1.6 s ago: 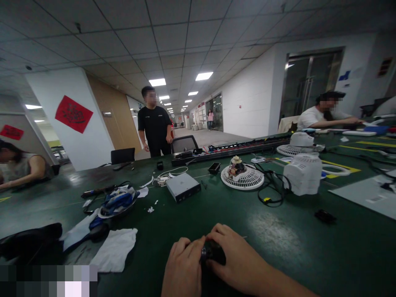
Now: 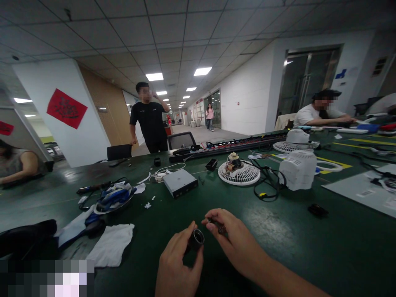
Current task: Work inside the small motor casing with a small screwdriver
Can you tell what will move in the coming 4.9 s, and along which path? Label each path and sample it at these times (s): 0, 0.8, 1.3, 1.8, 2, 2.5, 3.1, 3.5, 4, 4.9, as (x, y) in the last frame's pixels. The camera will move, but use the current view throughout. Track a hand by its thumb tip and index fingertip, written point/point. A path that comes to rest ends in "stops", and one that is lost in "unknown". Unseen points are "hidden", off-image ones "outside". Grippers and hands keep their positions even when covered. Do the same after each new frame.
small black cylindrical motor casing: (196, 239) (197, 241) (197, 243) (199, 243) (198, 242) (198, 243) (190, 234) (198, 241) (202, 244) (195, 258)
small screwdriver with amber handle: (220, 228) (225, 231) (224, 234) (229, 242) (228, 242) (228, 243) (235, 219) (229, 228) (236, 233) (211, 251)
left hand: (195, 244)/(197, 225) (198, 247)/(199, 226) (200, 247)/(202, 228) (196, 249)/(200, 230) (197, 250)/(199, 230) (196, 249)/(201, 230) (192, 242)/(185, 219) (199, 246)/(199, 225) (201, 249)/(207, 234) (193, 253)/(204, 236)
right hand: (210, 225)/(203, 219) (202, 243)/(201, 236) (200, 248)/(200, 240) (204, 253)/(199, 250) (206, 251)/(197, 248) (210, 256)/(199, 239) (239, 216)/(229, 224) (231, 217)/(226, 231) (241, 219)/(235, 235) (199, 253)/(200, 259)

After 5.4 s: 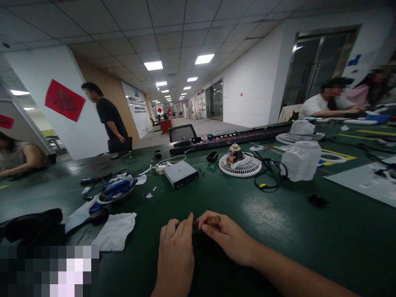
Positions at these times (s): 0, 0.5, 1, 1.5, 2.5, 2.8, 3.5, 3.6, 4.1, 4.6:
small black cylindrical motor casing: (192, 236) (189, 228) (191, 228) (195, 227) (201, 229) (202, 232) (192, 224) (191, 224) (195, 224) (200, 228)
small screwdriver with amber handle: (212, 221) (217, 223) (218, 223) (226, 226) (221, 247) (220, 251) (226, 195) (224, 196) (219, 209) (218, 213)
small dark motor insert: hidden (206, 229) (206, 220) (204, 216) hidden hidden hidden hidden hidden hidden
left hand: (180, 238)/(194, 216) (182, 235)/(190, 209) (186, 235)/(194, 211) (193, 230)/(199, 213) (198, 236)/(204, 214) (197, 237)/(205, 215) (191, 229)/(189, 205) (190, 226)/(186, 210) (195, 229)/(196, 216) (198, 234)/(203, 219)
right hand: (199, 226)/(197, 231) (213, 226)/(204, 221) (213, 223)/(201, 220) (209, 215)/(204, 216) (208, 226)/(199, 231) (205, 230)/(202, 235) (223, 199)/(217, 197) (219, 200)/(212, 200) (216, 206)/(212, 211) (215, 210)/(211, 216)

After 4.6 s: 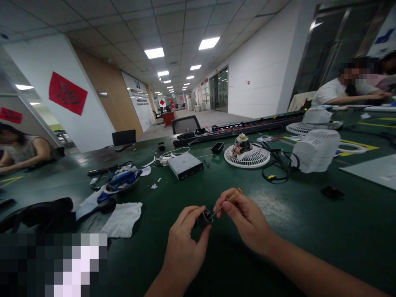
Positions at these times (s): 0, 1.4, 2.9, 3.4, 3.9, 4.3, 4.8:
small black cylindrical motor casing: (205, 218) (202, 222) (183, 203) (188, 208) (194, 214) (198, 218) (204, 224)
small screwdriver with amber handle: (225, 204) (223, 207) (217, 222) (217, 222) (217, 214) (229, 216) (236, 225)
small dark motor insert: hidden hidden hidden (207, 224) (209, 213) (214, 209) (209, 217)
left hand: (204, 224)/(209, 209) (203, 227)/(208, 210) (182, 212)/(185, 188) unknown
right hand: (222, 201)/(218, 207) (215, 210)/(214, 215) (207, 227)/(197, 226) (213, 227)/(208, 230) (213, 220)/(206, 210) (214, 213)/(209, 208) (211, 219)/(210, 220)

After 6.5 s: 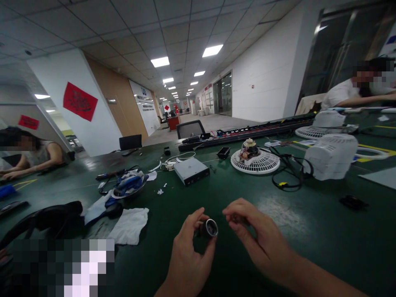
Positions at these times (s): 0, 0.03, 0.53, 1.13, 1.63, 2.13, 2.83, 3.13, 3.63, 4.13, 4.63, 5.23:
small black cylindrical motor casing: (209, 229) (210, 229) (220, 228) (221, 228) (220, 232) (223, 222) (198, 218) (200, 221) (208, 230) stops
small screwdriver with amber handle: (236, 219) (235, 226) (237, 231) (241, 235) (243, 240) (246, 228) (246, 212) (244, 207) (236, 214) (241, 222) stops
left hand: (209, 235)/(205, 210) (210, 236)/(205, 210) (202, 242)/(192, 208) (106, 258)/(85, 271) (118, 255)/(92, 247) (226, 238)/(232, 214) (200, 222)/(199, 206) (203, 225)/(203, 212) (209, 235)/(210, 222) (210, 238)/(213, 228) (212, 237)/(213, 227) (214, 239)/(213, 229)
right hand: (231, 224)/(222, 216) (226, 232)/(218, 220) (217, 233)/(215, 217) (218, 232)/(215, 217) (217, 234)/(214, 218) (220, 228)/(218, 217) (244, 203)/(235, 203) (245, 205)/(237, 210) (233, 213)/(226, 222) (238, 220)/(231, 229) (236, 224)/(227, 230) (233, 224)/(226, 227)

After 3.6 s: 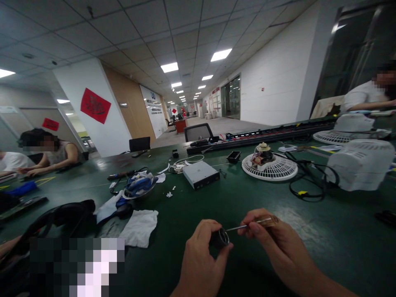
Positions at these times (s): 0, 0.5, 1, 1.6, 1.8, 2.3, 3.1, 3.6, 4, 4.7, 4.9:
small screwdriver with amber handle: (254, 224) (260, 233) (258, 236) (257, 234) (255, 232) (256, 238) (255, 239) (261, 236) (254, 238) (258, 232) (261, 233)
left hand: (222, 244)/(223, 230) (223, 247)/(226, 236) (225, 247)/(226, 236) (227, 248)/(227, 238) (228, 249)/(227, 238) (232, 249)/(226, 236) (225, 244)/(223, 234) (221, 242)/(222, 232) (223, 246)/(225, 235) (228, 248)/(227, 236) (228, 248)/(227, 235)
right hand: (250, 223)/(242, 231) (257, 231)/(248, 240) (255, 235)/(244, 241) (251, 234)/(242, 237) (250, 232)/(241, 236) (249, 243)/(241, 242) (250, 243)/(240, 245) (260, 239)/(247, 244) (251, 237)/(241, 243) (251, 236)/(243, 238) (255, 239)/(245, 239)

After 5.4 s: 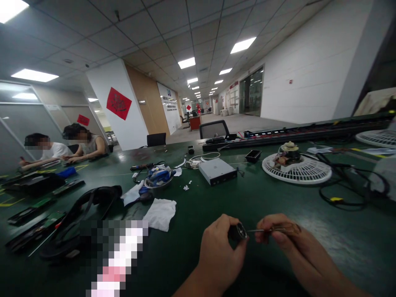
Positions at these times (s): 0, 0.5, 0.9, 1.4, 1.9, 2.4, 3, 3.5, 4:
small black cylindrical motor casing: (238, 233) (238, 235) (238, 234) (235, 235) (231, 228) (232, 232) (243, 237) (242, 238) (246, 241)
small screwdriver with amber handle: (273, 229) (275, 233) (273, 229) (267, 228) (272, 224) (265, 236) (272, 233) (271, 240) (271, 243)
left hand: (240, 239)/(241, 229) (241, 238)/(242, 230) (239, 239)/(242, 232) (230, 237)/(238, 231) (222, 230)/(234, 222) (229, 235)/(237, 220) (244, 243)/(248, 226) (248, 243)/(250, 228) (254, 247)/(253, 233)
right hand: (270, 228)/(258, 234) (270, 232)/(258, 235) (267, 230)/(257, 236) (256, 228)/(249, 233) (267, 223)/(256, 223) (252, 237)/(249, 238) (251, 240)/(248, 232) (254, 236)/(243, 237) (254, 234)/(250, 242)

